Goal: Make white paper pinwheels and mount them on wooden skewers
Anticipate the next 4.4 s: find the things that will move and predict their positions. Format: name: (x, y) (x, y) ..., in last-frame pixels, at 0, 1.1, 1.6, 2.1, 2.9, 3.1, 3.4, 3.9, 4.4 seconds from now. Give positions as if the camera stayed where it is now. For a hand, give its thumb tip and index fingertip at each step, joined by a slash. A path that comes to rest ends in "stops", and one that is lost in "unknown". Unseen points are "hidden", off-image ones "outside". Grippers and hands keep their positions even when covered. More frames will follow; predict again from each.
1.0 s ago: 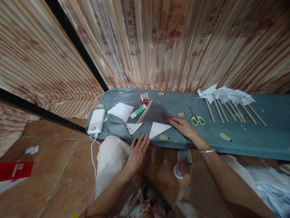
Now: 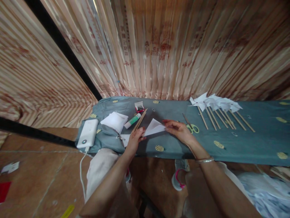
creased white paper square: (154, 128) (157, 126) (157, 129) (156, 123) (158, 119) (157, 119) (155, 116) (150, 113) (143, 108)
green-handled scissors: (190, 125) (188, 121) (189, 123) (187, 123) (169, 117) (168, 118) (166, 120) (165, 124) (164, 126)
left hand: (143, 126)/(146, 128) (157, 126)/(154, 128) (157, 128)/(154, 130) (154, 125)/(153, 126) (154, 120)/(154, 123) (153, 119)/(153, 123) (152, 118)/(151, 120) (147, 113)/(146, 116) (141, 109)/(140, 110)
right hand: (165, 129)/(165, 128) (186, 123)/(185, 120) (191, 126)/(192, 125) (190, 127)/(192, 126) (167, 119)/(167, 120) (166, 118)/(166, 124) (165, 119)/(164, 124) (164, 124)/(160, 125) (163, 128)/(159, 127)

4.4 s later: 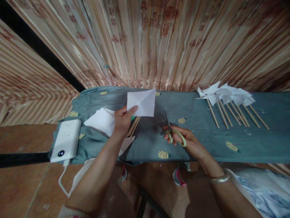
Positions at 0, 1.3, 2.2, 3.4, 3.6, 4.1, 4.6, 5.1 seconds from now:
creased white paper square: (141, 104) (148, 108) (149, 109) (152, 111) (153, 112) (155, 114) stops
green-handled scissors: (170, 129) (166, 133) stops
left hand: (140, 107)/(137, 107) (144, 111)/(143, 114) (147, 111)/(145, 112) (149, 114)/(147, 114) (151, 115)/(148, 115) (152, 116)/(150, 116) stops
right hand: (171, 134)/(163, 130) (166, 143)/(160, 135) stops

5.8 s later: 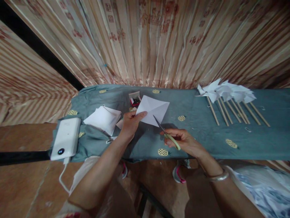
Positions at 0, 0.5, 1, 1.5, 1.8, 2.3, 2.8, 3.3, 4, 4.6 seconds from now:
creased white paper square: (152, 111) (157, 117) (164, 133) (163, 118) (157, 116) (146, 109) (141, 106) (142, 107) (143, 107) (146, 108)
green-handled scissors: (164, 132) (189, 116) (181, 117) (181, 113) (177, 112) (167, 123) (155, 137) (154, 136) (154, 136) (156, 134)
right hand: (164, 143)/(160, 137) (180, 123)/(180, 116) (174, 128)/(174, 118) (170, 119)/(174, 113) (165, 117)/(170, 113) (160, 127)/(159, 124) (152, 146)/(149, 141) (151, 143)/(149, 140) (149, 145)/(149, 139) (151, 141)/(151, 138)

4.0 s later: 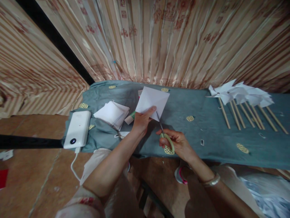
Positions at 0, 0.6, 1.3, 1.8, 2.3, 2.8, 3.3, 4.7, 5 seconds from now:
creased white paper square: (153, 104) (156, 105) (158, 106) (158, 106) (158, 106) (158, 106) (157, 106) (179, 121) (188, 114)
green-handled scissors: (163, 133) (165, 131) (166, 130) (166, 130) (166, 130) (165, 129) (165, 131) (200, 113) (212, 108)
left hand: (158, 107)/(154, 105) (159, 111)/(156, 112) (159, 113)/(157, 114) (159, 113)/(156, 114) (160, 113)/(157, 112) (159, 113)/(157, 112) (159, 109)/(156, 107) (171, 129)/(170, 128) (173, 128)/(170, 129)
right hand: (159, 141)/(157, 135) (161, 138)/(159, 135) (160, 137)/(159, 134) (160, 138)/(159, 134) (161, 137)/(160, 134) (159, 138)/(160, 134) (161, 138)/(159, 135) (185, 119)/(190, 114) (196, 112)/(202, 110)

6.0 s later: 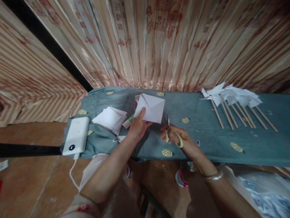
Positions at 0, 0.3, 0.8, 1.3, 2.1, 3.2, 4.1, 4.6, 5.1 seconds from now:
creased white paper square: (150, 108) (151, 109) (151, 110) (151, 110) (154, 112) (155, 113) stops
green-handled scissors: (170, 130) (166, 134) (165, 134) (165, 135) stops
left hand: (147, 107)/(148, 107) (148, 108)/(151, 109) (149, 108)/(151, 109) (148, 109)/(151, 109) (150, 112)/(153, 111) (151, 113)/(155, 112) stops
right hand: (167, 132)/(162, 132) (163, 141)/(160, 139) (163, 142)/(160, 140) (163, 144)/(161, 140) stops

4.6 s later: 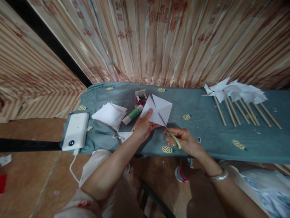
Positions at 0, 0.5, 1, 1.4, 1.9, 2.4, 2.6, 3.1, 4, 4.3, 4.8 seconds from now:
creased white paper square: (157, 110) (157, 110) (154, 108) (153, 107) (174, 133) (175, 129) (176, 126) (176, 121) (183, 122) (180, 120) (157, 110)
green-handled scissors: (168, 131) (168, 131) (169, 133) (180, 133) (194, 124) (194, 122) (196, 122) (195, 121) (210, 116) (205, 115) (184, 118)
left hand: (153, 110)/(156, 109) (153, 110)/(156, 109) (150, 107)/(153, 106) (150, 106)/(151, 105) (174, 129)/(172, 128) (179, 136)/(176, 131) (178, 135)/(174, 134) (171, 126)/(170, 126) (166, 122)/(166, 124) (176, 124)/(174, 122) (158, 110)/(155, 107)
right hand: (164, 140)/(163, 136) (164, 140)/(163, 137) (165, 145)/(165, 138) (178, 141)/(175, 139) (183, 133)/(184, 127) (182, 130)/(186, 125) (184, 129)/(187, 122) (182, 128)/(185, 124) (197, 119)/(200, 116) (192, 116)/(195, 114) (178, 120)/(173, 119)

